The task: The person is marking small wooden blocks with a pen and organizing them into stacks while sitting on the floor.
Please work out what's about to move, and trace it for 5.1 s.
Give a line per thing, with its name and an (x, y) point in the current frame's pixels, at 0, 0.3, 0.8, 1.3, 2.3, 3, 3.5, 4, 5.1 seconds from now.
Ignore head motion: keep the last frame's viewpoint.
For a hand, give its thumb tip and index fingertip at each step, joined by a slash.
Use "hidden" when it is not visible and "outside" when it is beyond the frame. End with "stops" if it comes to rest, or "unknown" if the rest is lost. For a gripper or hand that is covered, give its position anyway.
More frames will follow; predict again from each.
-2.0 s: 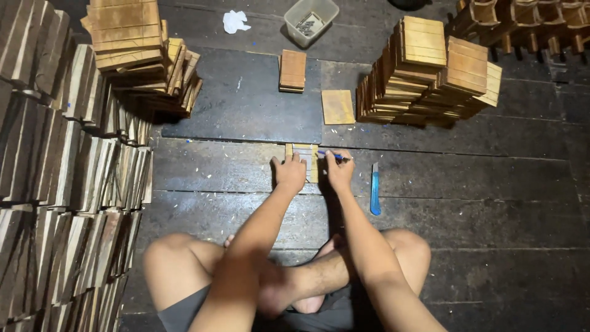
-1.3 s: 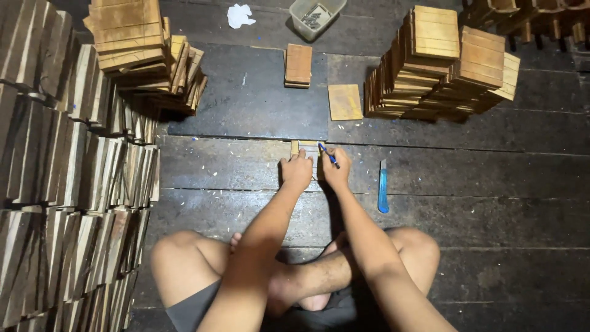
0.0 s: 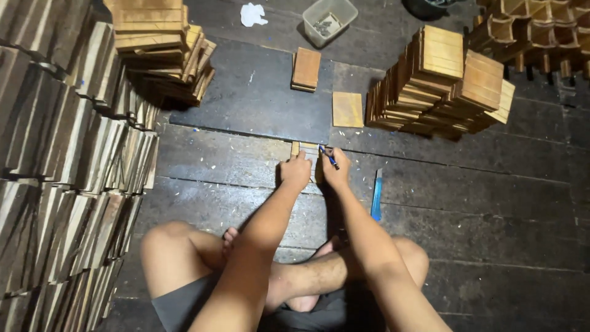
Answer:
blue pen: (329, 158) (326, 205) (357, 189) (310, 157) (330, 144) (321, 147) (319, 136) (321, 140) (328, 192)
left hand: (308, 164)/(310, 166) (309, 163)/(309, 166) (320, 178)/(316, 169) (322, 174)/(309, 163) (324, 191)/(314, 174) (318, 180)/(321, 176) (318, 178)/(319, 176) (317, 179)/(320, 178) (304, 170)/(286, 147)
right hand: (324, 153)/(328, 158) (322, 206)/(327, 207) (347, 185)/(351, 186) (302, 164)/(305, 159) (319, 145)/(323, 143) (313, 149)/(316, 148) (317, 143)/(321, 139) (312, 142)/(316, 143) (320, 189)/(327, 191)

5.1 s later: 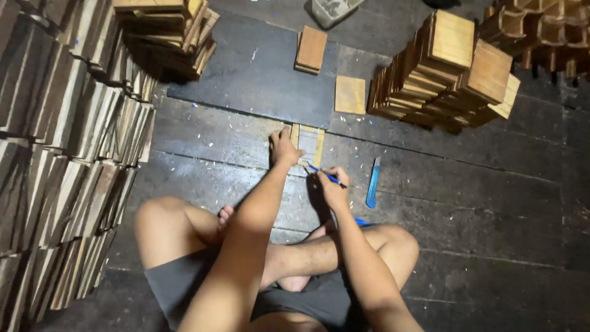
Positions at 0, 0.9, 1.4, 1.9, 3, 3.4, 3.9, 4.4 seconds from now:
blue pen: (326, 175) (316, 172) (314, 176) (321, 179) (314, 177) (342, 193) (370, 190) (365, 187)
gray lined template card: (307, 145) (307, 145) (308, 145) (308, 146) (307, 145) (314, 154) hidden hidden
left hand: (304, 152)/(287, 128) (304, 153)/(290, 131) (303, 153)/(290, 131) (303, 153)/(290, 130) (304, 152)/(290, 130) (310, 162)/(298, 153) (323, 169)/(300, 145) (305, 180)/(295, 150)
right hand: (319, 171)/(326, 174) (309, 169)/(315, 173) (310, 173)/(313, 175) (316, 174)/(321, 179) (309, 173)/(315, 178) (336, 187)/(341, 191) (366, 182)/(368, 184) (361, 178)/(363, 180)

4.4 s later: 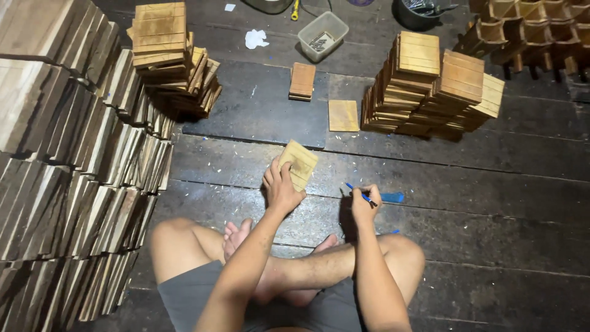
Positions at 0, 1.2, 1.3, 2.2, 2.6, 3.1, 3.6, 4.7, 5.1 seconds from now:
blue pen: (362, 196) (361, 193) (364, 188) (347, 123) (349, 146) (325, 185) (322, 181) (319, 181) (317, 181)
yellowish wooden block with dark stain: (297, 165) (157, 24) stops
tan wooden block: (344, 115) (344, 115) (344, 115) (346, 114) (347, 137) (324, 174) (309, 164) stops
gray lined template card: hidden hidden hidden hidden hidden (361, 225) (361, 225) (311, 162) (310, 166)
left hand: (302, 192)/(290, 165) (191, 42)/(157, 23) (192, 51)/(154, 26) (266, 195)/(257, 173) (266, 194)/(258, 172) stops
right hand: (357, 188)/(360, 189) (357, 183)/(360, 186) (360, 181)/(360, 180) (331, 129)/(349, 122) (329, 152)/(356, 142) (306, 192)/(329, 187) (306, 191)/(326, 177) (306, 184)/(298, 172) (308, 188)/(315, 171)

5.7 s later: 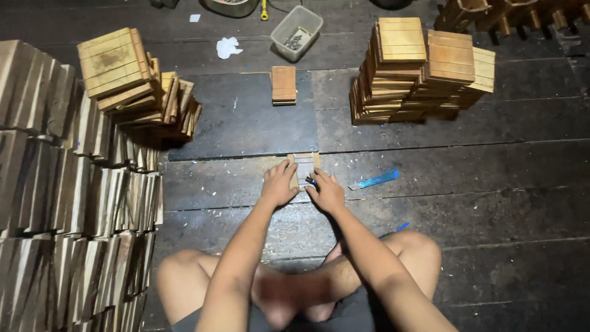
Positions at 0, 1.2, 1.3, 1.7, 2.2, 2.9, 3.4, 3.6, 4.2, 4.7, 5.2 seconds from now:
blue pen: (312, 182) (324, 165) (324, 164) (330, 201) (332, 176) (324, 160) (353, 210) (355, 196) (299, 164) (289, 171) (286, 171)
left hand: (300, 190)/(297, 164) (307, 180)/(303, 168) (307, 179)/(303, 167) (309, 179)/(304, 167) (308, 179)/(303, 168) (307, 179)/(302, 169) (308, 178)/(303, 168) (324, 174)/(311, 173) (327, 188)/(324, 187) (327, 186)/(325, 187) (319, 187)/(315, 186)
right hand: (307, 187)/(310, 175) (319, 163)/(322, 165) (319, 160)/(324, 164) (322, 200)/(329, 201) (328, 176)/(332, 175) (319, 159)/(325, 162) (346, 209)/(352, 210) (349, 195)/(352, 194) (293, 174)/(296, 169) (283, 177)/(286, 172) (282, 179)/(284, 172)

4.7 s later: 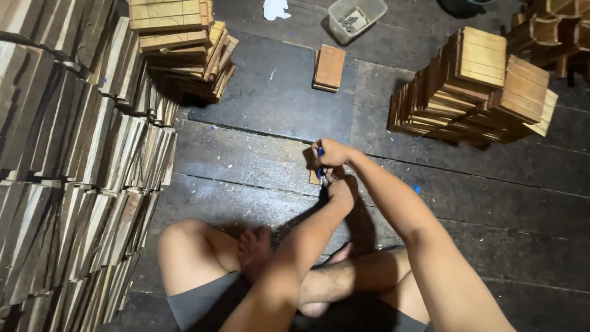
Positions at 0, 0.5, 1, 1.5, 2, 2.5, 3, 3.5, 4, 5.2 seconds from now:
blue pen: (320, 160) (318, 160) (351, 146) (353, 196) (343, 196) (346, 200) (341, 195) (334, 194) (359, 175) (369, 133)
left hand: (347, 182)/(344, 182) (343, 183)/(338, 180) (349, 183)/(347, 187) (327, 171)/(334, 170) (327, 173)/(331, 170) (329, 168)/(331, 171) (330, 164)/(332, 164) (328, 163)/(328, 168) (334, 174)/(333, 178) (331, 176)/(330, 176)
right hand: (313, 164)/(316, 160) (312, 166)/(315, 160) (340, 145)/(348, 146) (345, 192)/(348, 193) (337, 192)/(342, 199) (339, 195)/(345, 201) (335, 187)/(339, 193) (329, 190)/(332, 193) (351, 168)/(355, 172) (361, 132)/(365, 132)

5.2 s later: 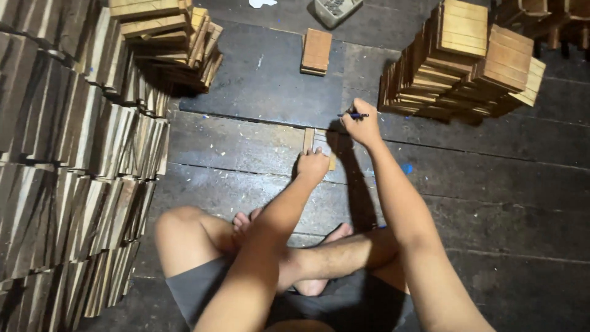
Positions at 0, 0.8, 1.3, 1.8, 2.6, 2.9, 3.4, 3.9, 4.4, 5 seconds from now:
blue pen: (355, 115) (328, 181) (332, 177) (330, 176) (344, 142) (332, 132) (332, 129) (332, 130) (343, 119) (337, 117)
left hand: (322, 161)/(321, 161) (313, 172)/(311, 158) (315, 173)/(316, 160) (315, 173)/(314, 158) (325, 171)/(318, 158) (327, 172)/(320, 151) (321, 167)/(319, 151) (319, 164)/(321, 153) (321, 161)/(321, 153) (323, 159)/(323, 153)
right hand: (347, 115)/(351, 114) (322, 174)/(328, 154) (323, 173)/(329, 156) (319, 172)/(327, 155) (336, 139)/(338, 135) (324, 131)/(326, 129) (324, 130)/(325, 128) (323, 129)/(327, 128) (332, 127)/(337, 125) (329, 126)/(332, 123)

